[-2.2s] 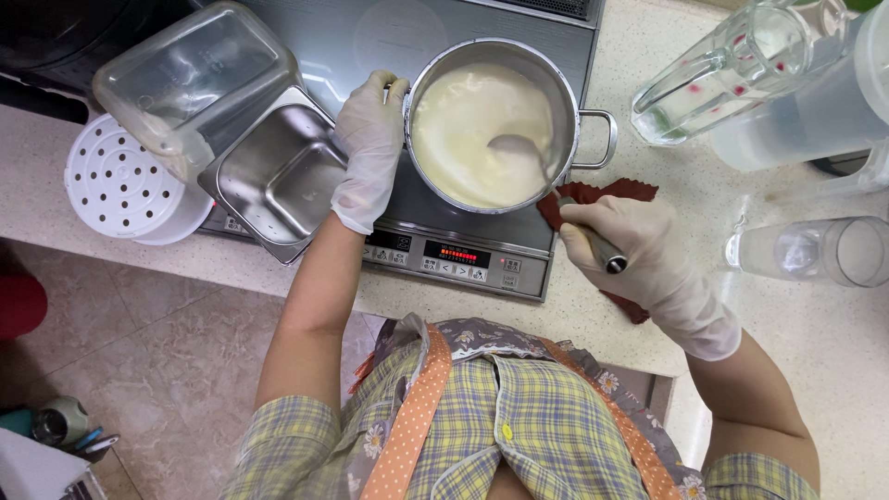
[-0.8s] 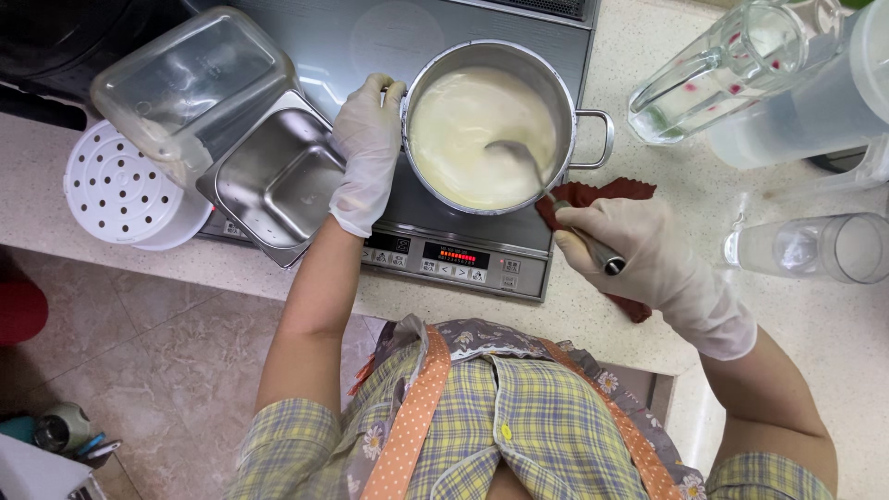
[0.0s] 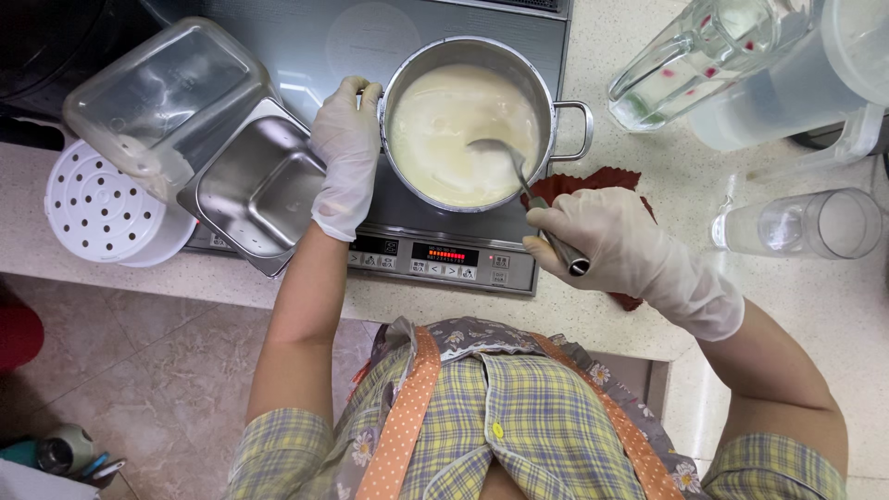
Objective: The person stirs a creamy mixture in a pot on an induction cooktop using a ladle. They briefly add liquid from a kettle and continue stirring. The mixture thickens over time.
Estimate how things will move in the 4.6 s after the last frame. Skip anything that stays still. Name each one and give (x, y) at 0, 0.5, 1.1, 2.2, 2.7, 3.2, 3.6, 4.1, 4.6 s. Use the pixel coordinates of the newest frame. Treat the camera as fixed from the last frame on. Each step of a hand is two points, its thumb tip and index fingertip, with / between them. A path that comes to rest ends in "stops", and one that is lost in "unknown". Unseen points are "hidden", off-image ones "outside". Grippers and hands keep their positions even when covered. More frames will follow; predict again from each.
metal ladle: (526, 189) (511, 169) (505, 137) (473, 190) (522, 181) (475, 160) (519, 187) (501, 155) (483, 171)
right hand: (534, 242)/(541, 221) (583, 158)/(554, 164) (535, 196)/(537, 161) (498, 246)/(492, 219) (526, 232)/(530, 212) (486, 223)/(484, 185) (529, 232)/(533, 214) (509, 211)/(508, 180) (505, 213)/(504, 181)

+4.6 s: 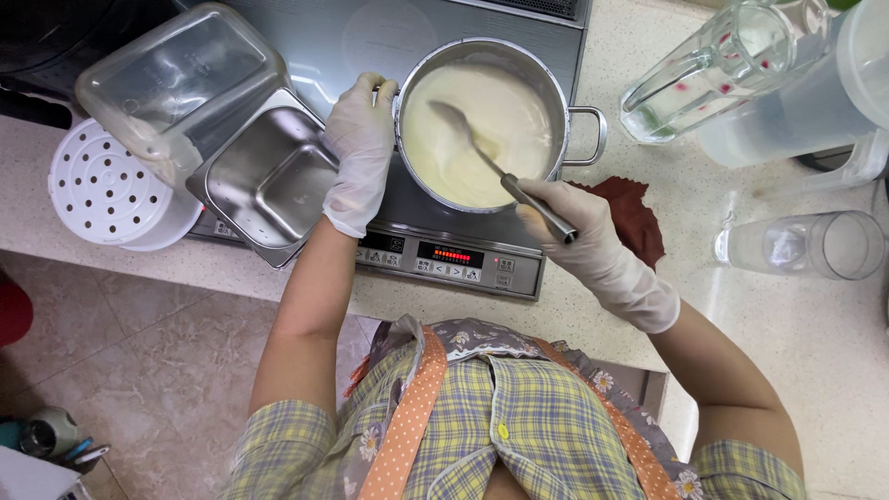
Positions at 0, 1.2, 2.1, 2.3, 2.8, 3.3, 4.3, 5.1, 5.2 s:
metal ladle: (500, 172) (531, 202) (502, 156) (534, 160) (524, 184) (532, 164) stops
right hand: (520, 215)/(521, 182) (550, 222)/(551, 202) (518, 214)/(518, 177) (536, 216)/(538, 187) (567, 179)/(549, 186) (615, 190)/(587, 184) (546, 218)/(554, 189) (542, 222)/(546, 193) (542, 221)/(546, 193)

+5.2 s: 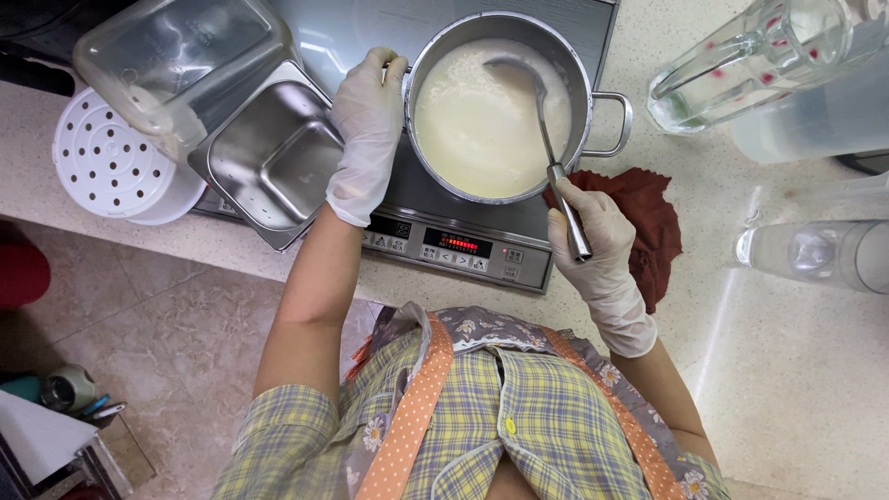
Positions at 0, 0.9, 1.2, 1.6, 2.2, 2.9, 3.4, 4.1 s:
left hand: (402, 60)/(391, 58) (403, 58)/(393, 57) (403, 58)/(392, 57) (404, 58)/(393, 58) (404, 59)/(392, 57) (404, 59)/(393, 58) (404, 59)/(393, 58) (404, 70)/(357, 8)

